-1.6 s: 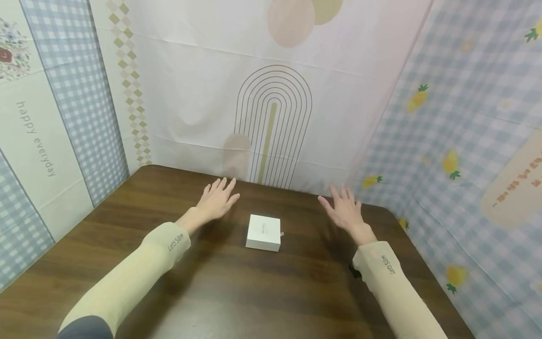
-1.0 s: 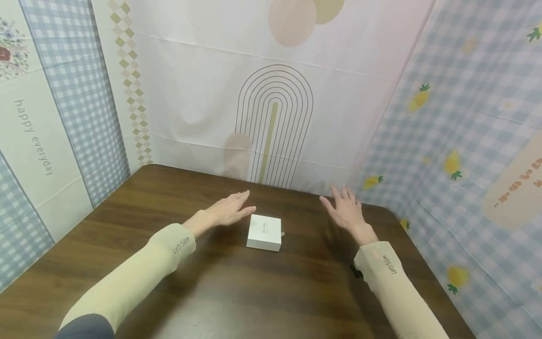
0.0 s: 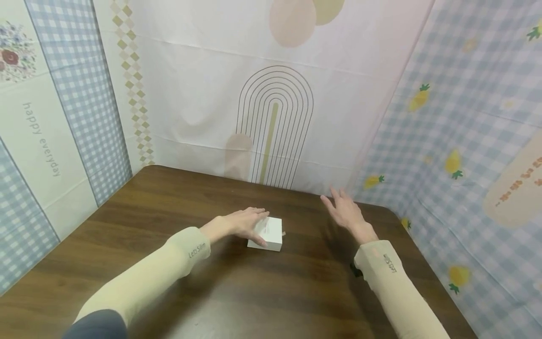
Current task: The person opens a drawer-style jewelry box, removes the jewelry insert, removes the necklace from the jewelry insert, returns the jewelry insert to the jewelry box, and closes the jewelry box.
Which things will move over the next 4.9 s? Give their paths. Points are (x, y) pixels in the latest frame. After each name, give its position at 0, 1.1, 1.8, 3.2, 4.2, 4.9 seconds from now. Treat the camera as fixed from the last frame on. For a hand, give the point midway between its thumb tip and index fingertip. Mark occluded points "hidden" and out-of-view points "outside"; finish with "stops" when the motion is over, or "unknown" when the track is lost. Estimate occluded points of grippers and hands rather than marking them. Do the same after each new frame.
right hand: (329, 191) (326, 190) (317, 196) (294, 224) (286, 230) (286, 232)

